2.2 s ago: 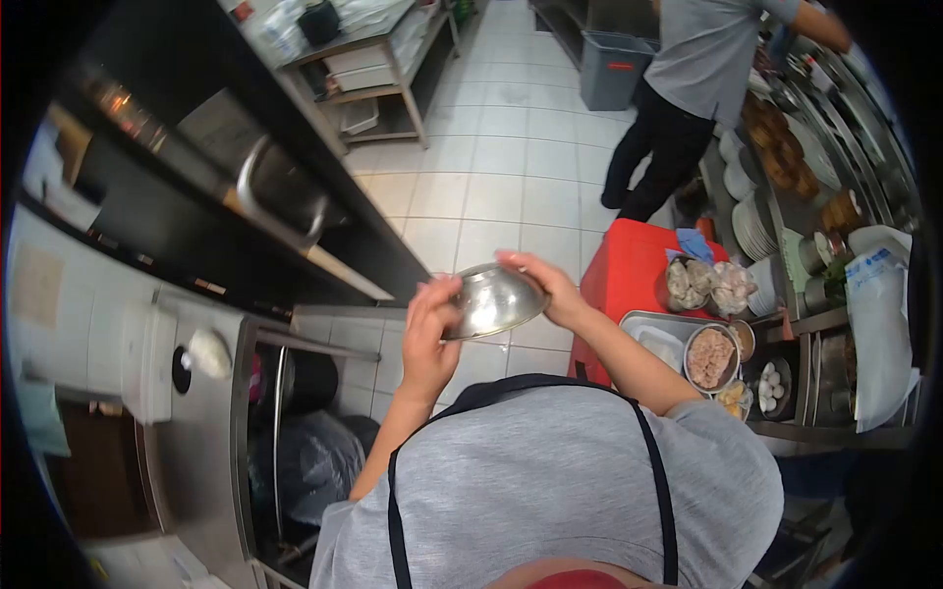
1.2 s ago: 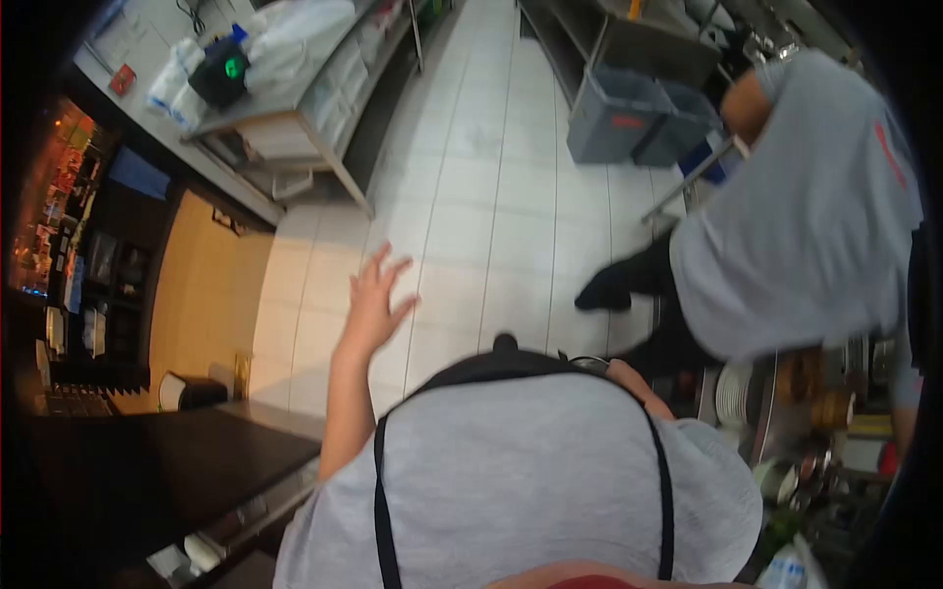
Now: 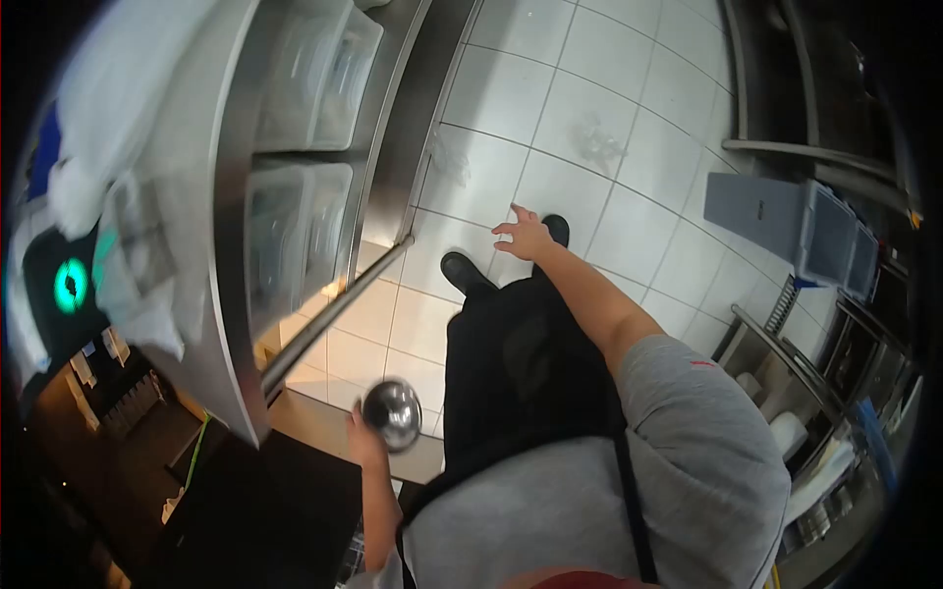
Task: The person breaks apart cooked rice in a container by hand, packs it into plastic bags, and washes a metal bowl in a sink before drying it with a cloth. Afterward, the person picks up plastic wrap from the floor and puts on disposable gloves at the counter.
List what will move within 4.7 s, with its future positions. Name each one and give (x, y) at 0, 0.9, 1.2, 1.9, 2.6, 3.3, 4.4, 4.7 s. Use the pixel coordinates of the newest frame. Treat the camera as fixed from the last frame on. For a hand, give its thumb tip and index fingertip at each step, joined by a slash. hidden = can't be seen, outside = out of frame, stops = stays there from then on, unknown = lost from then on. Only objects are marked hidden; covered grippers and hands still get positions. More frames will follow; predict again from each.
metal bowl: (392, 414) (389, 438) (374, 429) (383, 324) (434, 61) outside hidden hidden
clear plastic glove: (598, 143) (593, 140) (575, 159) hidden hidden hidden hidden hidden
clear plastic glove: (449, 155) (515, 157) (549, 181) hidden hidden hidden hidden hidden
left hand: (368, 420)/(357, 401) (394, 444)/(376, 434) (370, 438)/(358, 420) (362, 294)/(361, 286) (418, 33)/(416, 28) outside outside outside
right hand: (497, 249)/(495, 234) (549, 120)/(568, 118) (557, 165)/(562, 169) unknown

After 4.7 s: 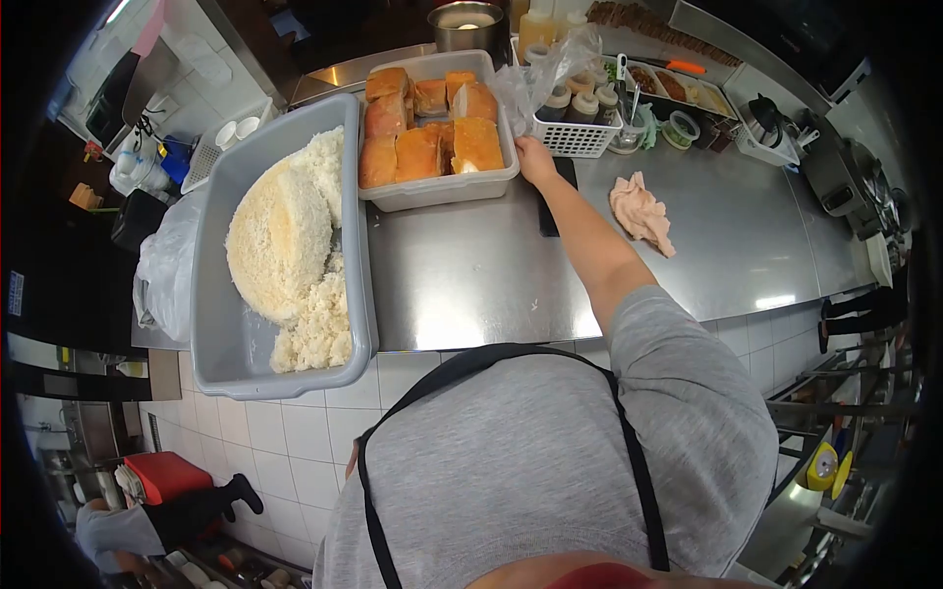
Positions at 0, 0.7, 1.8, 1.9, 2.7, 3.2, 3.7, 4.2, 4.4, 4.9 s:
metal bowl: hidden hidden (483, 264) (499, 275) (522, 281) (470, 258) (204, 258) (420, 221) (522, 270) (459, 227)
pink cloth: (641, 212) (638, 206) (506, 295) (523, 298) (522, 215) (559, 274) (604, 291) (572, 262) (593, 225) (492, 332)
left hand: (368, 462)/(361, 451) (347, 465)/(338, 458) (446, 283)/(430, 256) (458, 292)/(443, 261) (499, 298)/(487, 258) (408, 266)/(397, 234) (209, 302)/(182, 292) (378, 263)/(358, 226) (470, 283)/(457, 239) (385, 230)/(356, 199)
right hand: (515, 145)/(509, 138) (620, 199)/(624, 186) (468, 313)/(460, 293) (498, 322)/(485, 308) (564, 225)/(527, 216) (616, 251)/(571, 239) (627, 244)/(625, 227) (590, 263)/(591, 234) (588, 221)/(558, 189) (512, 257)/(477, 269)

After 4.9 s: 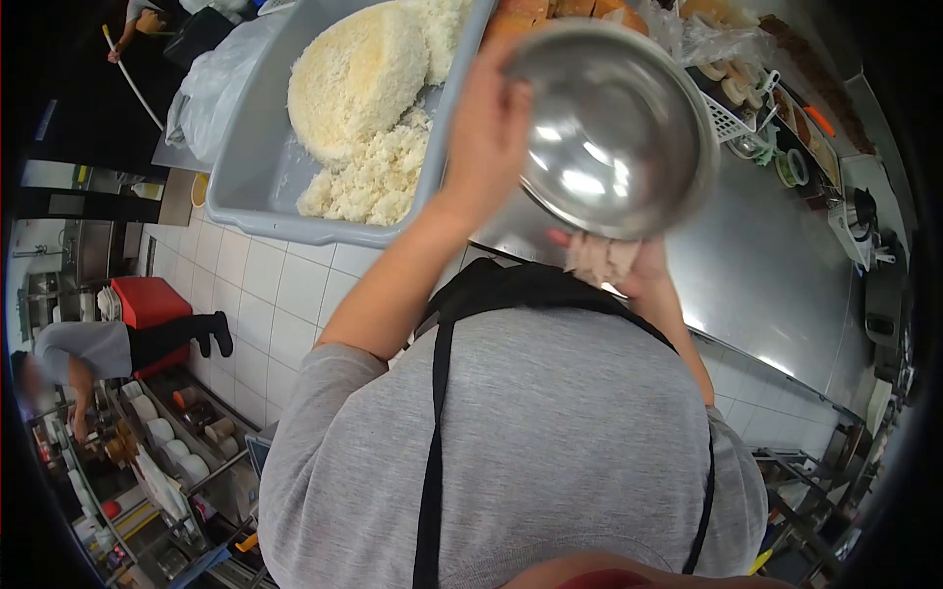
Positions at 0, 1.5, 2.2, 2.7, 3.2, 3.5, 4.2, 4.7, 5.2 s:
metal bowl: (607, 130) (286, 162) stops
pink cloth: (601, 258) (804, 253) stops
clear plastic glove: (722, 44) (742, 46) (719, 63) (687, 164) (699, 169) (724, 166) (697, 153) (733, 194) (725, 207)
left hand: (533, 89)/(510, 42) (501, 131)/(497, 70) (660, 97)/(651, 76) (661, 118)/(666, 113) (638, 161)/(671, 135) (672, 192)/(711, 148) (682, 249)/(738, 220) (698, 203)/(709, 146) (660, 122)/(668, 131)
right hand: (635, 190)/(586, 184) (776, 57)/(795, 68) (692, 101)/(708, 83) (725, 180)/(721, 165) (714, 178)/(711, 157) (689, 173)/(684, 162) (668, 144)/(668, 126) (770, 172)/(729, 125) (771, 185)/(723, 135)

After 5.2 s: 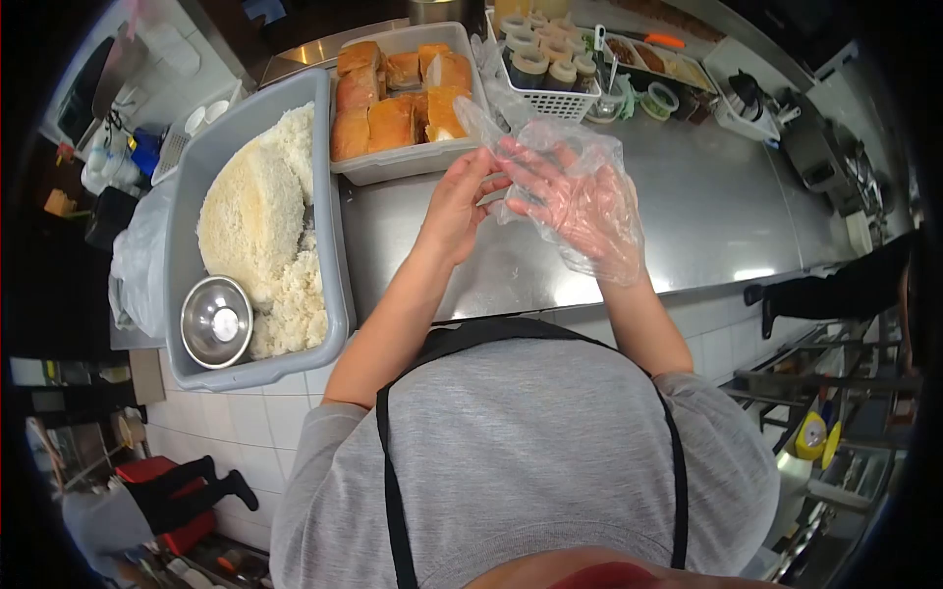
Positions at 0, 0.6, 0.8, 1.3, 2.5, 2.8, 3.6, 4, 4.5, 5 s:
pink cloth: (641, 189) (641, 189) (641, 189) (641, 189) (641, 189) (641, 189) (602, 192) (529, 250) (346, 184) (375, 232)
clear plastic glove: (567, 191) (476, 188) (478, 193) (483, 232) (443, 216) (452, 197) (250, 270) (212, 352) (205, 420) (237, 385)
left hand: (482, 153)/(498, 154) (419, 108)/(415, 122) (419, 116)/(413, 132) (469, 246)/(438, 209) (392, 200)/(437, 172) (388, 174)/(453, 140) (155, 321)/(173, 190) (145, 412)/(130, 310) (159, 471)/(127, 391) (182, 413)/(170, 333)
right hand: (605, 143)/(538, 130) (547, 262)/(559, 221) (517, 257)/(534, 207) (498, 192)/(523, 203) (426, 311)/(440, 296) (412, 320)/(430, 303) (609, 200)/(611, 182) (540, 259)/(525, 246) (365, 212)/(343, 197) (382, 228)/(375, 228)

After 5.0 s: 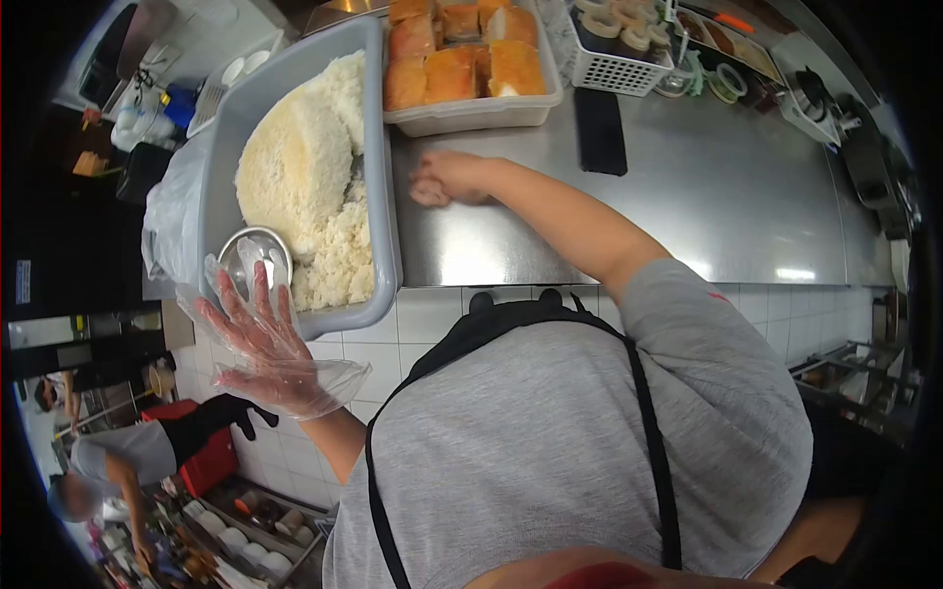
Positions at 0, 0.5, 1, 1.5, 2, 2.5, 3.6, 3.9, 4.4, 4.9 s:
pink cloth: (429, 187) (726, 269) (717, 246) stops
clear plastic glove: (273, 350) (291, 290) (284, 309) (394, 218) (388, 223) (383, 219) (405, 210) (354, 218) (359, 219) (361, 216)
clear plastic glove: (557, 32) (557, 32) (556, 21) (496, 22) (435, 140) (458, 190) (476, 215) (427, 220) (429, 233) (431, 233)
left hand: (212, 384)/(201, 295) (224, 315)/(232, 210) (223, 356)/(208, 229) (435, 179)/(371, 113) (423, 154)/(397, 130) (419, 150)/(394, 125) (439, 169)/(437, 153) (374, 175)/(370, 160) (392, 177)/(384, 162) (390, 173)/(380, 160)
right hand: (436, 183)/(429, 182) (722, 268)/(709, 251) (569, 52)/(561, 59) (478, 98)/(465, 64) (447, 181)/(453, 83) (479, 168)/(494, 158) (517, 233)/(522, 218) (582, 143)/(623, 116) (581, 145)/(621, 113) (649, 153)/(675, 135)

